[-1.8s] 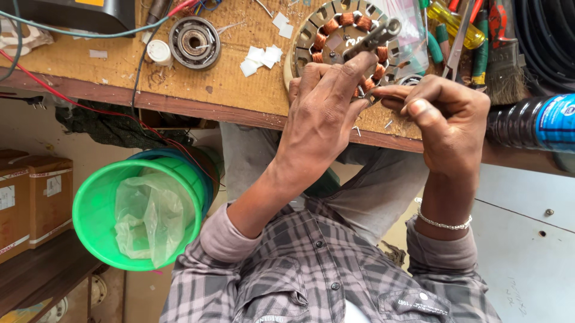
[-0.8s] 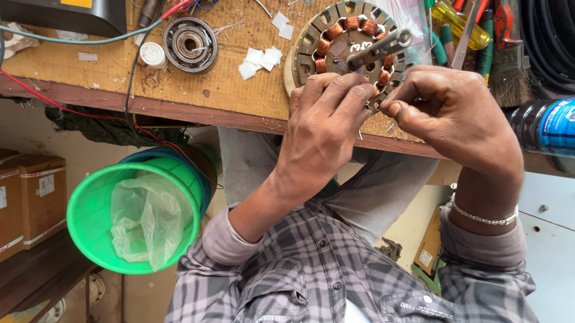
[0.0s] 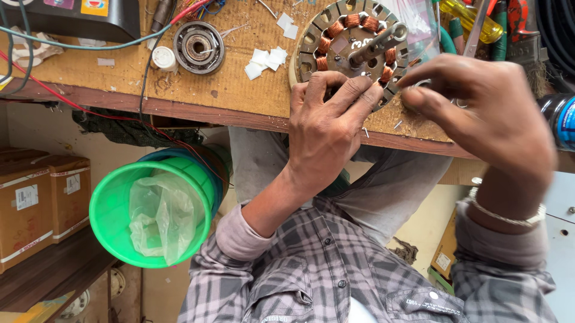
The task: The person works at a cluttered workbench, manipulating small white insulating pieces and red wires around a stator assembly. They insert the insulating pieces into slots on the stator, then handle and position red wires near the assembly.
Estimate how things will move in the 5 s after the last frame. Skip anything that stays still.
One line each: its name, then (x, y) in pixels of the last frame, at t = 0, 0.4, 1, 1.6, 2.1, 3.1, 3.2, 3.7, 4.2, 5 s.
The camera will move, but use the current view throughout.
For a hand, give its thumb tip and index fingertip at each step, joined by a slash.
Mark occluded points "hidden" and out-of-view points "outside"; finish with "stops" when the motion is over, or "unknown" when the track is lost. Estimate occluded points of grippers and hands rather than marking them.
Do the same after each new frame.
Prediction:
round stator with copper coils and shaft: (353, 52) (357, 54) (369, 56) (371, 61) (376, 63) (374, 63) (373, 68) (370, 64) (369, 61) (378, 64)
left hand: (361, 110)/(375, 86) (370, 106)/(381, 87) (379, 107)/(390, 89) (378, 111)/(393, 95) (381, 108)/(395, 94) (385, 109)/(393, 96) (386, 110)/(391, 95) (381, 104)/(387, 92) (389, 107)/(394, 98) (393, 113)/(400, 104)
right hand: (401, 98)/(400, 78) (430, 158)/(431, 121) (402, 161)/(403, 131) (407, 141)/(423, 78) (408, 122)/(424, 75) (398, 150)/(412, 134) (377, 176)/(382, 150) (413, 128)/(439, 73) (407, 140)/(413, 99) (405, 141)/(419, 90)

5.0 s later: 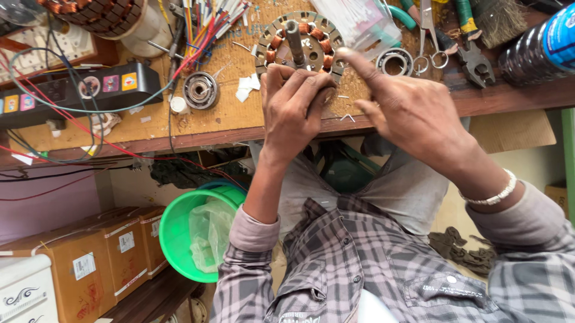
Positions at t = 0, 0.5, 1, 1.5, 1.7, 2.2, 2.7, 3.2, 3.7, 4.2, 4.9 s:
round stator with copper coils and shaft: (299, 54) (299, 54) (298, 52) (298, 54) (298, 53) (295, 66) (293, 61) (279, 45) (283, 42) (273, 55) (273, 55)
steel scissors: (427, 23) (427, 23) (427, 23) (427, 23) (427, 23) (427, 23) (427, 23) (427, 23) (410, 8) (498, 51) (388, 149)
left hand: (333, 88)/(331, 79) (333, 88)/(332, 79) (332, 90)/(331, 81) (332, 90)/(330, 81) (332, 91)/(331, 80) (291, 93)/(287, 82) (249, 87)/(251, 70) (239, 25)/(251, 17) (290, 88)/(284, 74) (243, 98)/(237, 88) (259, 109)/(267, 106)
right hand: (360, 110)/(348, 63) (362, 109)/(354, 64) (366, 117)/(360, 90) (337, 87)/(342, 80) (346, 94)/(351, 92) (388, 60)/(394, 46) (353, 85)/(358, 77) (390, 84)/(388, 87) (427, 27)/outside (527, 79)/(503, 66) (391, 144)/(379, 145)

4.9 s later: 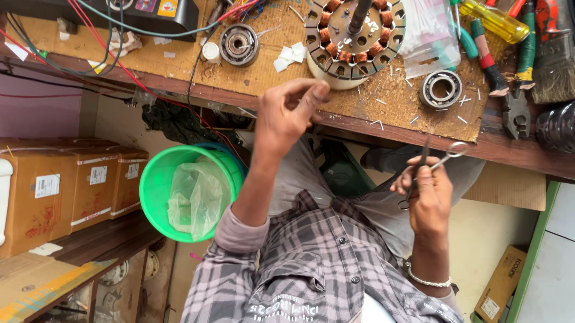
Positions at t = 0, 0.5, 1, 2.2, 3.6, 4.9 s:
steel scissors: (423, 170) (408, 174) (329, 117) (326, 118) (400, 119) (361, 123)
left hand: (324, 85)/(327, 85) (319, 106)/(330, 105) (318, 116)/(322, 122) (314, 112)/(319, 119) (353, 110)/(375, 95) (338, 118)/(346, 124)
right hand: (424, 166)/(411, 163) (406, 174)/(400, 162) (345, 119)/(334, 101) (345, 124)/(331, 108) (374, 113)/(380, 112) (367, 117)/(357, 108)

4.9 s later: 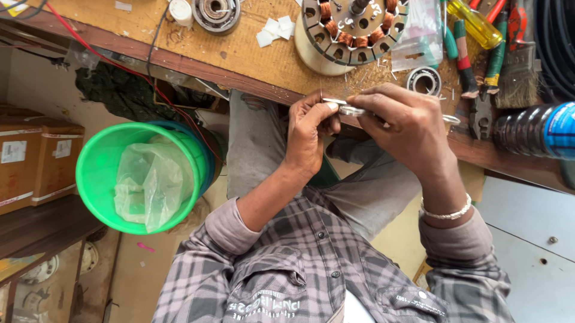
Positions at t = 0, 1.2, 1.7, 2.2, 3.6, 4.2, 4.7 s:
steel scissors: (355, 109) (375, 89) hidden hidden (490, 39) stops
red test lead wire: (130, 72) (130, 72) (130, 72) (173, 126) (236, 116) (200, 164) (183, 135)
red test lead wire: hidden hidden hidden hidden (239, 110) (207, 155) (191, 140)
left hand: (332, 103)/(339, 110) (338, 100)/(344, 103) (308, 148)/(313, 149) (185, 135)/(191, 137) (230, 134)/(237, 129) (205, 159)/(201, 157) (132, 243)/(133, 243)

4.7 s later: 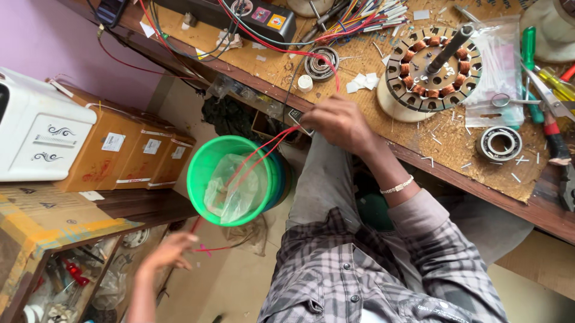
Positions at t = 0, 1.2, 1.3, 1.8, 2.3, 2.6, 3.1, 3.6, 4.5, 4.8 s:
red test lead wire: (265, 145) outside outside (436, 247) (387, 219) (332, 238) (408, 200) (357, 148) (385, 118) (389, 116)
red test lead wire: (268, 153) (272, 260) (299, 267) (393, 200) (435, 233) (377, 245) (408, 216) (519, 220) (505, 172) (469, 142)
left hand: (195, 233)/(194, 235) (287, 299)/(292, 315) (306, 300)/(308, 306) (302, 252)/(308, 254) (267, 218)/(287, 213) (257, 213)/(278, 203) (395, 213)/(405, 212) (334, 157)/(339, 147) (357, 135)/(369, 125) (353, 133)/(368, 123)
right hand: (305, 133)/(303, 126) (324, 176)/(257, 134) (342, 179)/(281, 125) outside outside/(571, 226) (451, 228)/(436, 223) (408, 231)/(404, 228) (502, 222)/(523, 218) (507, 175)/(510, 172) (481, 145)/(481, 140)

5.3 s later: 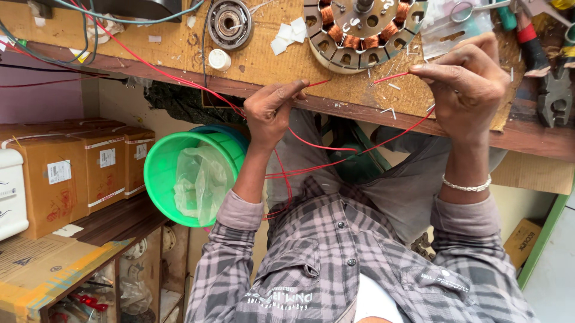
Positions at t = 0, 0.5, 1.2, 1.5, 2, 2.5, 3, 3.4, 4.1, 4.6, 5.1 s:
red test lead wire: (406, 74) (404, 75) (405, 74) (400, 75) (458, 42) (446, 44) (430, 68) (424, 81) (419, 82) (439, 62) (451, 45)
right hand: (417, 74)/(416, 68) (421, 72)/(416, 71) (419, 72)/(414, 68) (417, 73)/(409, 71) (458, 53)/(469, 43) (454, 56)/(460, 48) (442, 71)/(448, 61) (434, 78)/(439, 71) (433, 83)/(438, 75) (451, 62)/(457, 55) (458, 56)/(461, 49)

